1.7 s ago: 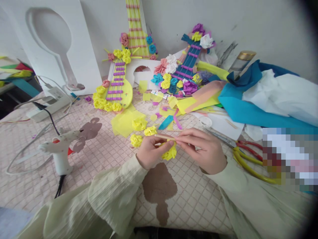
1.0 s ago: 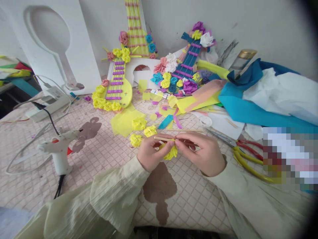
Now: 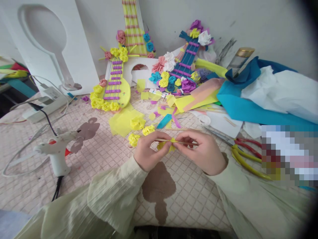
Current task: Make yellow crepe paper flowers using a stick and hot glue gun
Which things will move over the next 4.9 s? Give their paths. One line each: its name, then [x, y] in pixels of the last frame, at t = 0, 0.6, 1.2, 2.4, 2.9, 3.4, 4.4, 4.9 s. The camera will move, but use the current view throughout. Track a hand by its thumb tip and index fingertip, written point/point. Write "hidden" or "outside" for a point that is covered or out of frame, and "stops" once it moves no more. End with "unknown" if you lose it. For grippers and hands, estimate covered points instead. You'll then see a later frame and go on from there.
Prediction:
yellow crepe paper flower: [168, 145] [166, 153] [165, 156] [169, 152] [168, 152] [168, 151] [167, 149] [168, 148]
left hand: [169, 144]/[171, 141] [170, 142]/[169, 144] [169, 145]/[170, 148] [168, 146]/[171, 145] [168, 147]/[171, 144] [167, 147]/[170, 144] [147, 144]/[149, 131] [66, 161]/[61, 160]
right hand: [176, 143]/[177, 143] [174, 147]/[172, 142] [173, 151]/[172, 149] [175, 147]/[173, 146] [176, 146]/[173, 148] [176, 146]/[173, 147] [175, 141]/[172, 144] [176, 143]/[174, 143]

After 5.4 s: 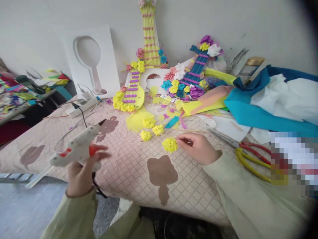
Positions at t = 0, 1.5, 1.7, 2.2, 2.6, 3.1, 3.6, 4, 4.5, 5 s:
white hot glue gun: [79, 149] [161, 175] [161, 174] [161, 174] [161, 174] [161, 174] stops
left hand: [103, 157]/[104, 156] [151, 173]/[155, 171] [151, 173]/[155, 172] [151, 172]/[154, 173] [152, 172]/[155, 173] [151, 172]/[155, 174] [152, 173]/[155, 175] stops

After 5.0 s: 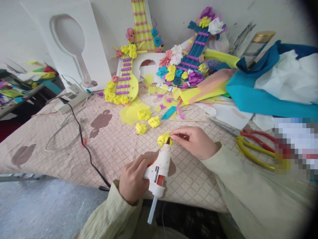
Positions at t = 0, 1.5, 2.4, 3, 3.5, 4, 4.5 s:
white hot glue gun: [160, 169] [81, 139] stops
yellow crepe paper flower: [164, 139] [165, 140] [168, 132] [167, 135] [167, 134] [166, 134] [164, 133]
thin wooden stick: [174, 134] hidden [177, 128] [174, 129] [174, 130] stops
left hand: [150, 168]/[153, 167] [96, 167]/[94, 166] [175, 137]/[170, 132] [168, 131]/[169, 133] [166, 130]/[170, 132] [169, 135]/[168, 130] [169, 132]/[166, 130]
right hand: [173, 136]/[169, 138] [173, 136]/[170, 135] [176, 129]/[173, 130] [176, 130]/[172, 131] [176, 132]/[172, 132] [175, 134]/[174, 135] [174, 134]/[171, 132]

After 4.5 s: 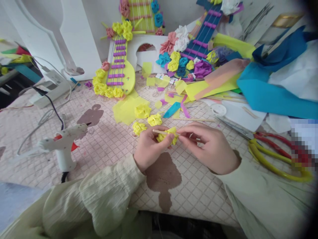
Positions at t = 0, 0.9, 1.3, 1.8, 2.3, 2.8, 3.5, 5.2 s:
yellow crepe paper flower: [169, 137] [163, 128] [162, 129] [161, 129] [160, 128] [165, 125] [152, 115] [178, 129]
thin wooden stick: [178, 135] [183, 129] [182, 131] [182, 132] [189, 129] [199, 126] [185, 131] [198, 149]
left hand: [175, 136]/[170, 133] [169, 129]/[165, 124] [171, 133]/[167, 126] [169, 132]/[164, 125] [164, 125]/[161, 125] [173, 130]/[168, 119] [158, 119]/[155, 115] [181, 133]/[176, 123]
right hand: [182, 138]/[177, 136] [190, 131]/[185, 132] [190, 132]/[184, 134] [191, 134]/[180, 135] [196, 132]/[193, 132] [197, 129]/[195, 129] [190, 136]/[185, 137] outside

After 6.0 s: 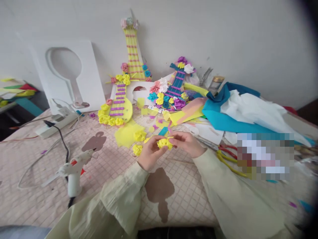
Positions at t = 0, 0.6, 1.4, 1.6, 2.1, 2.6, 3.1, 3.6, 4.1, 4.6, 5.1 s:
yellow crepe paper flower: [164, 143] [166, 150] [165, 149] [164, 149] [166, 149] [169, 152] [169, 152] [167, 149] [167, 150] [167, 151] [162, 144]
left hand: [168, 146]/[165, 140] [170, 148]/[168, 146] [169, 151]/[167, 148] [171, 152]/[166, 150] [171, 151]/[167, 147] [172, 154]/[168, 150] [173, 155]/[169, 152] [172, 154]/[167, 150] [169, 155]/[167, 151] [169, 155]/[168, 153] [166, 148]/[163, 142]
right hand: [169, 140]/[167, 140] [168, 145]/[165, 146] [168, 145]/[167, 147] [168, 145]/[168, 149] [171, 142]/[170, 146] [171, 147]/[170, 148] [170, 143]/[173, 150] [170, 153]/[171, 150] [170, 150]/[171, 150] [169, 154]/[170, 152] [172, 162]/[175, 158]

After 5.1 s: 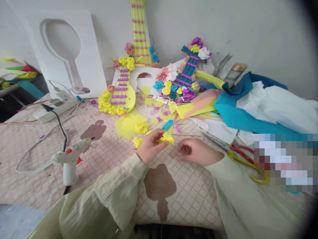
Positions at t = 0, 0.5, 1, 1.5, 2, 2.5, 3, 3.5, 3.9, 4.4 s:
yellow crepe paper flower: [166, 138] [167, 140] [168, 147] [170, 153] [170, 153] [169, 151] [167, 147] stops
thin wooden stick: [183, 157] [186, 138] [181, 143] [176, 144] [190, 142] [182, 145] [186, 146] [185, 145] stops
left hand: [170, 143]/[167, 136] [169, 144]/[169, 138] [170, 150]/[173, 144] [172, 147]/[176, 146] [172, 144]/[175, 146] [170, 146]/[172, 146] [175, 151]/[173, 146] [176, 149]/[172, 148] [176, 150]/[173, 147] [176, 151]/[174, 147]
right hand: [176, 159]/[179, 155] [184, 140]/[176, 136] [178, 145]/[174, 136] [178, 144]/[173, 143] [179, 144]/[172, 145] [175, 145]/[172, 146] [176, 146]/[173, 149] [177, 144]/[174, 146] [176, 145]/[174, 146] [175, 147]/[174, 146]

